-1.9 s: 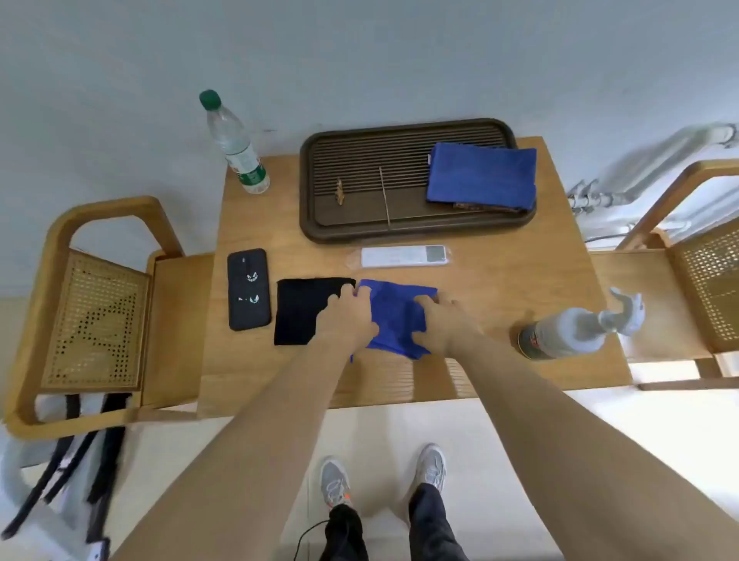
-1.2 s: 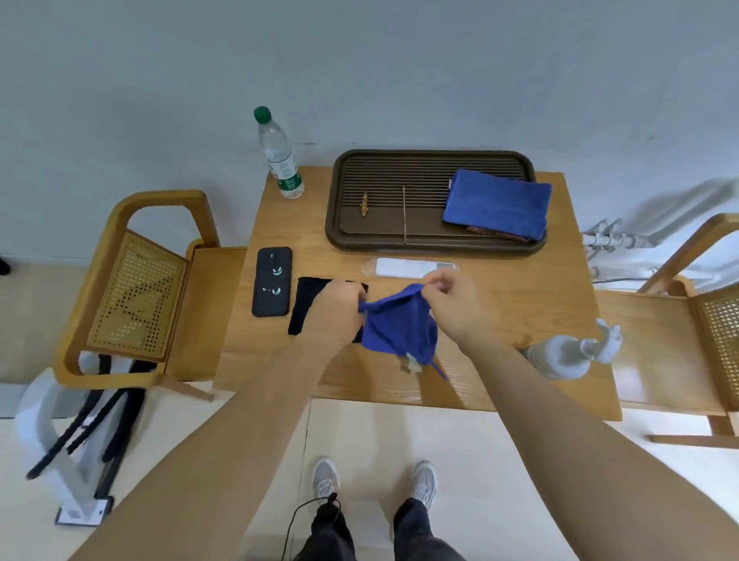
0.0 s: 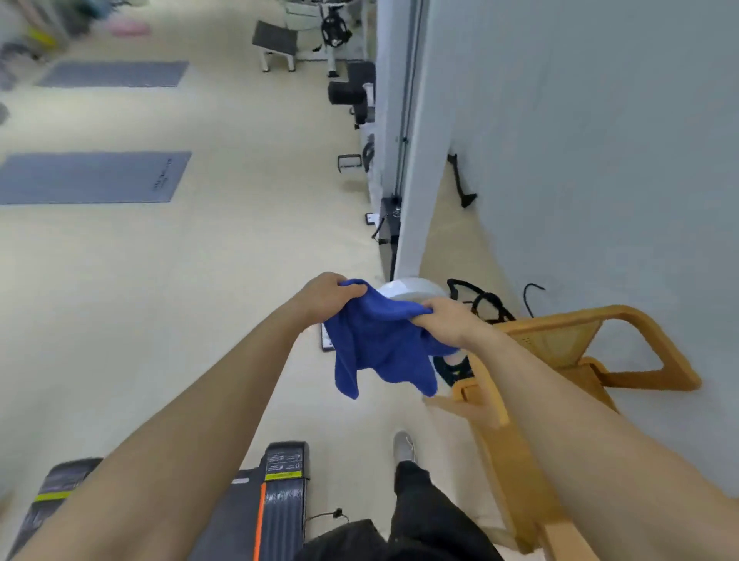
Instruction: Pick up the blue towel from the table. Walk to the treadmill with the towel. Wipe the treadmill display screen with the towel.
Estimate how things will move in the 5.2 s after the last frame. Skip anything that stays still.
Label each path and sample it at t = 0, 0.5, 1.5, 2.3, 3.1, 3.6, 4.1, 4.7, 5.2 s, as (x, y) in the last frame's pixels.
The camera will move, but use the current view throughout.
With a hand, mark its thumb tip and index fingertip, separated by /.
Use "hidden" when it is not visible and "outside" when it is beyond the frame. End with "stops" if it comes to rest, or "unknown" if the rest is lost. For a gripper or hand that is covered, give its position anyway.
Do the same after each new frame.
blue microfiber towel: (383, 337) (224, 277) outside hidden hidden hidden hidden hidden hidden
left hand: (363, 287)/(350, 306) (176, 272)/(181, 286) outside unknown
right hand: (414, 318)/(422, 333) (225, 245)/(237, 243) outside unknown

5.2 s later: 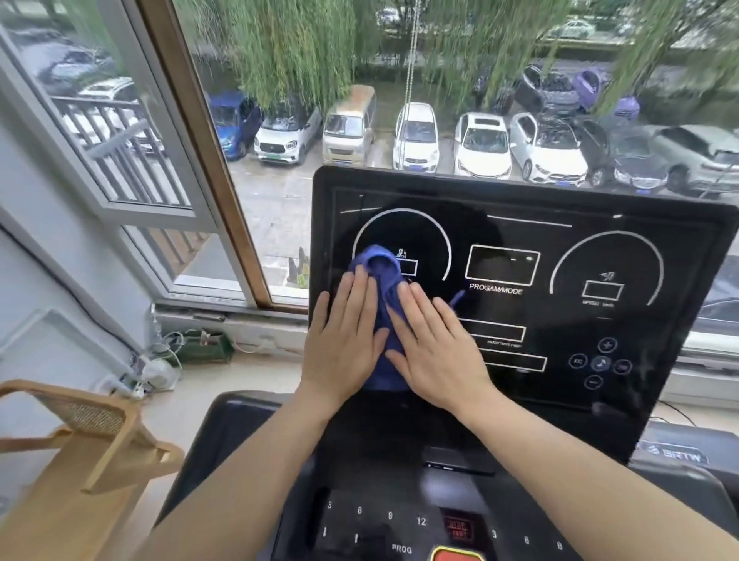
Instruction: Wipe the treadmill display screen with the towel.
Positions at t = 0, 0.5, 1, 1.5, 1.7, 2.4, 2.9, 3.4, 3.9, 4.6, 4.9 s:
blue microfiber towel: (385, 310) (377, 323) (414, 343) (483, 302) (458, 326) (519, 268) (573, 368) (601, 365) (626, 309) (533, 351) (425, 334)
left hand: (378, 325)/(366, 276) (375, 338)/(355, 290) (411, 356)/(395, 309) (471, 319)/(464, 264) (450, 336)/(441, 286) (513, 279)/(502, 222) (551, 376)/(573, 326) (581, 379)/(606, 330) (611, 331)/(628, 275) (508, 362)/(515, 309) (411, 345)/(414, 298)
right hand: (393, 344)/(396, 296) (388, 345)/(387, 300) (422, 367)/(420, 323) (488, 328)/(503, 282) (462, 340)/(467, 295) (531, 276)/(551, 225) (573, 369)/(591, 326) (598, 370)/(626, 328) (623, 322)/(658, 279) (554, 356)/(572, 317) (434, 346)/(438, 305)

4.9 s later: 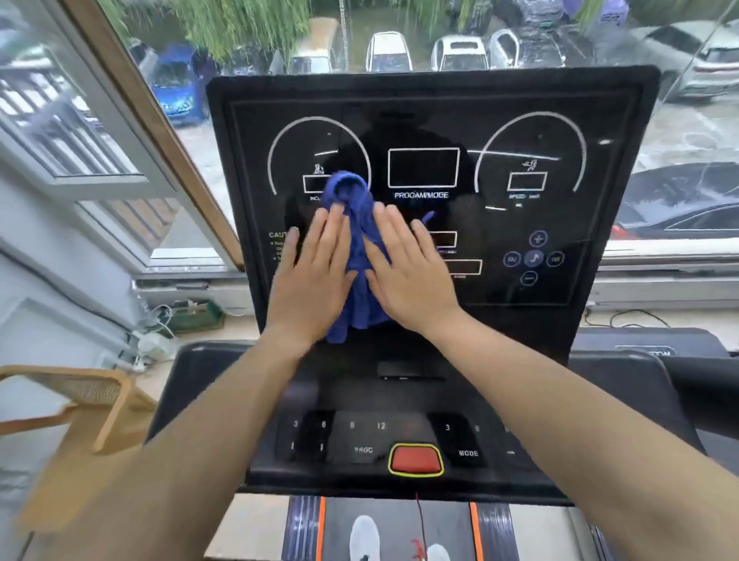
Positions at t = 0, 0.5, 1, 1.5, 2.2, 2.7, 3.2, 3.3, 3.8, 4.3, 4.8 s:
blue microfiber towel: (359, 252) (362, 347) (510, 348) (349, 357) (398, 354) (516, 369) (537, 344) (526, 340) (290, 338) (289, 241) (331, 370)
left hand: (349, 266)/(340, 216) (351, 330)/(341, 328) (482, 329)/(486, 341) (332, 321)/(336, 327) (387, 330)/(384, 334) (506, 336)/(521, 327) (521, 323)/(543, 311) (507, 314)/(520, 305) (273, 311)/(277, 307) (278, 235)/(275, 207) (297, 351)/(306, 344)
right hand: (371, 264)/(369, 222) (399, 341)/(377, 318) (537, 335)/(531, 328) (381, 317)/(383, 333) (433, 321)/(433, 328) (548, 342)/(545, 321) (580, 329)/(576, 307) (562, 321)/(558, 304) (311, 303)/(315, 312) (303, 196)/(310, 202) (343, 358)/(334, 340)

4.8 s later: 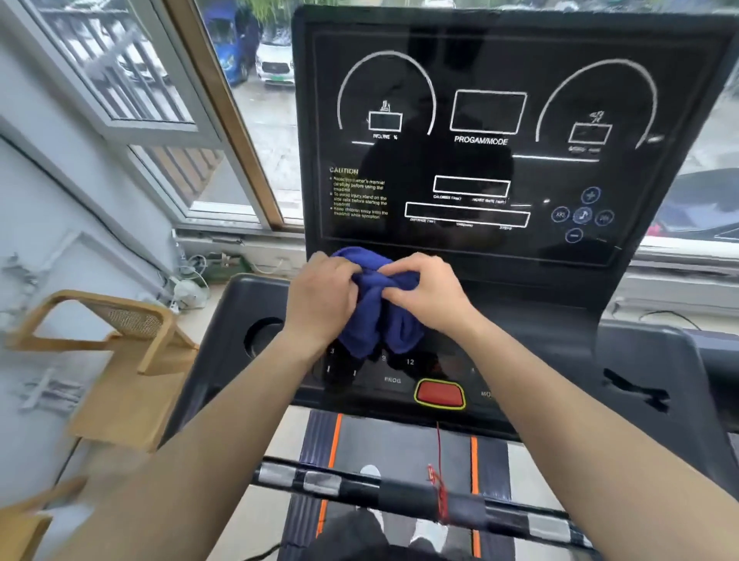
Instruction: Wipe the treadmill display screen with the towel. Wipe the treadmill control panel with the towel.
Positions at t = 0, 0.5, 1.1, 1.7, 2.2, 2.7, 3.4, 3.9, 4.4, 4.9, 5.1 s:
blue microfiber towel: (374, 301) (377, 294) (368, 343) (330, 344) (338, 369) (384, 380) (457, 323) (405, 318) (538, 362) (365, 351) (341, 354)
left hand: (345, 280)/(353, 276) (371, 299)/(358, 281) (340, 356)/(344, 323) (314, 358)/(316, 328) (321, 389)/(326, 356) (367, 401)/(372, 363) (434, 338)/(447, 304) (386, 338)/(390, 306) (519, 366)/(535, 340) (348, 363)/(358, 336) (326, 373)/(328, 348)
right hand: (387, 291)/(380, 274) (358, 230)/(338, 211) (386, 352)/(392, 325) (332, 364)/(339, 327) (338, 395)/(350, 355) (375, 416)/(394, 371) (472, 353)/(473, 313) (416, 347)/(412, 305) (544, 386)/(553, 350) (362, 373)/(376, 335) (341, 376)/(350, 336)

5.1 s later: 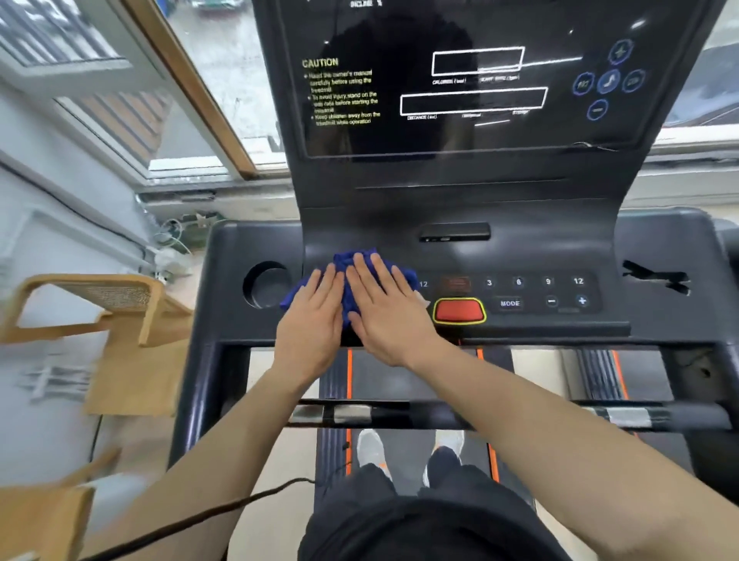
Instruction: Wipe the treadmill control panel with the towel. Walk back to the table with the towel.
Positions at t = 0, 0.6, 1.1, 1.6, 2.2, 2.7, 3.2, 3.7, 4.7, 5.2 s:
blue microfiber towel: (349, 287) (543, 312) (537, 306) (581, 268) (560, 293) (373, 293) (371, 320) (554, 308) (445, 446) outside
left hand: (336, 308)/(334, 283) (520, 337)/(517, 305) (524, 327)/(510, 294) (558, 286)/(572, 250) (537, 310)/(551, 275) (361, 317)/(358, 286) (350, 354)/(354, 326) (520, 333)/(531, 309) (435, 404)/(439, 418) outside
right hand: (353, 309)/(355, 266) (551, 341)/(550, 302) (543, 333)/(545, 293) (579, 289)/(588, 255) (557, 315)/(565, 280) (371, 308)/(376, 268) (391, 350)/(379, 310) (561, 329)/(564, 291) (475, 432)/(461, 394) outside

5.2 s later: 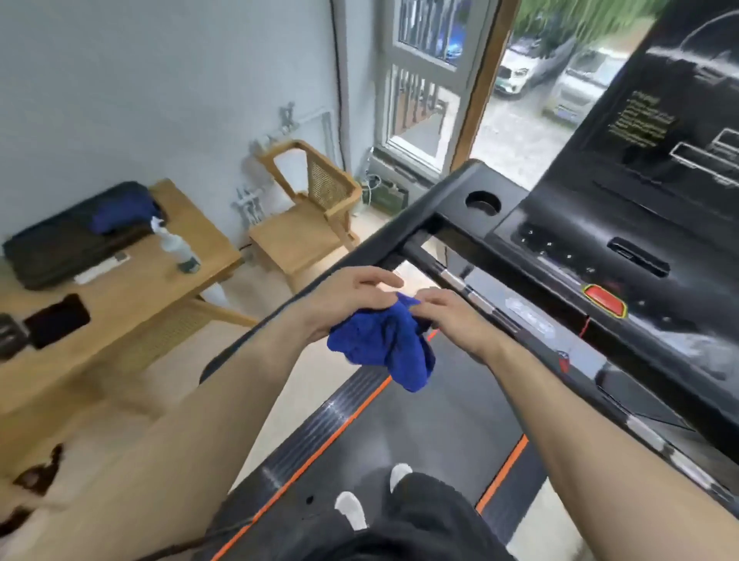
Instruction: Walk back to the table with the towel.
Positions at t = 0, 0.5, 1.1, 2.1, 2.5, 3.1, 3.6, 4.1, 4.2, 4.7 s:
blue microfiber towel: (387, 340) (214, 468) outside outside outside outside outside outside outside outside
left hand: (394, 303)/(400, 290) (149, 487)/(154, 496) outside unknown
right hand: (410, 313)/(426, 323) (190, 429)/(210, 412) outside outside outside outside outside outside outside outside

